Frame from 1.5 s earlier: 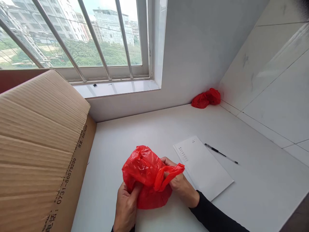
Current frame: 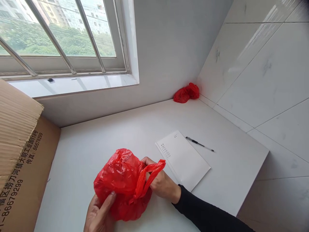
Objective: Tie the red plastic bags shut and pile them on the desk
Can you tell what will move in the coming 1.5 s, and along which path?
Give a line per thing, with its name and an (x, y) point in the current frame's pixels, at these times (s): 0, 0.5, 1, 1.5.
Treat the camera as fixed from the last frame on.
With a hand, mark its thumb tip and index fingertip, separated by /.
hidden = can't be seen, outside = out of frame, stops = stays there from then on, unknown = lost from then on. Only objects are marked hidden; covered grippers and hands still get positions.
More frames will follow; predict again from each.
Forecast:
red plastic bag: (124, 184) (125, 192) (128, 196) (123, 193)
left hand: (116, 192)/(113, 176) (114, 196)/(116, 181) (113, 194)/(117, 185) (123, 195)/(116, 181)
right hand: (139, 175)/(141, 175) (140, 179)/(142, 184) (133, 183)/(134, 167) (136, 181)/(136, 180)

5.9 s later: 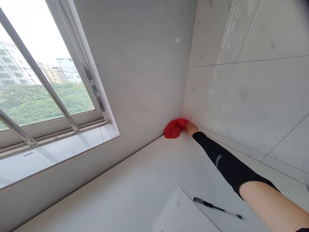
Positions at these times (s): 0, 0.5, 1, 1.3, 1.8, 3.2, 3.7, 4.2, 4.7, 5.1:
red plastic bag: (182, 124) (169, 131) outside hidden hidden hidden hidden outside outside outside
red plastic bag: (172, 130) (177, 142) outside outside outside stops
right hand: (182, 125)/(183, 123) (170, 127)/(171, 126) (134, 231)/outside outside outside unknown

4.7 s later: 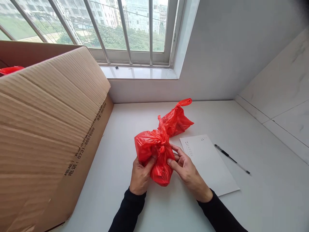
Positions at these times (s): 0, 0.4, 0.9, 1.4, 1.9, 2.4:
red plastic bag: (155, 155) (156, 150) (154, 149) (156, 149) (157, 156) (161, 158)
left hand: (156, 155)/(155, 151) (165, 161)/(161, 152) (160, 158)/(158, 148) (165, 161)/(160, 150) (154, 154)/(155, 147) (164, 163)/(162, 154)
right hand: (169, 158)/(167, 143) (169, 160)/(169, 141) (168, 158)/(165, 150) (171, 154)/(167, 150) (181, 149)/(169, 151) (175, 155)/(174, 146)

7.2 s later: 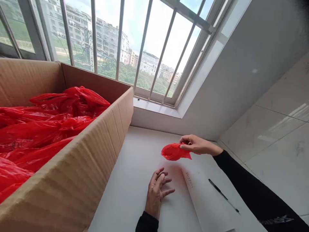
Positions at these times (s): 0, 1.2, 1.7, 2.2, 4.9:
red plastic bag: (175, 151) (174, 173) (167, 175) (163, 173) (54, 76)
left hand: (163, 172)/(163, 168) (165, 172)/(162, 164) (155, 168)/(157, 164) (157, 173)/(152, 162) unknown
right hand: (180, 146)/(181, 147) (176, 165)/(180, 172) (171, 174)/(169, 174) (173, 173)/(176, 177) (86, 55)/(62, 42)

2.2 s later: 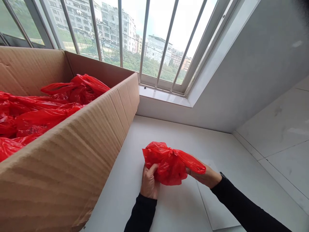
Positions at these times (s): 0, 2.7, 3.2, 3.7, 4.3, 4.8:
red plastic bag: (167, 164) (20, 45) (58, 144) (61, 142) hidden hidden
black and clear pen: (228, 189) (228, 189) (228, 189) (228, 189) (237, 175) (227, 198)
right hand: (178, 164)/(181, 168) (60, 18)/outside (63, 147)/(66, 135) (72, 74)/(74, 81) (236, 179)/(236, 179) (234, 197)/(225, 195)

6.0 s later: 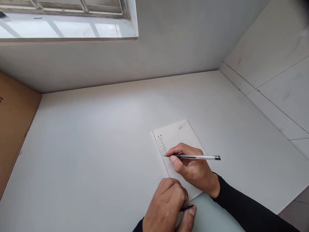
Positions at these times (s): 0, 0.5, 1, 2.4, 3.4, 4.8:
black and clear pen: (193, 157) (196, 158) (197, 163) (202, 161) (198, 159) (205, 159)
right hand: (173, 159)/(168, 156) (173, 158)/(168, 158) (175, 159)/(169, 160) (177, 157)/(172, 159) (176, 157)/(171, 159) (181, 154)/(176, 157)

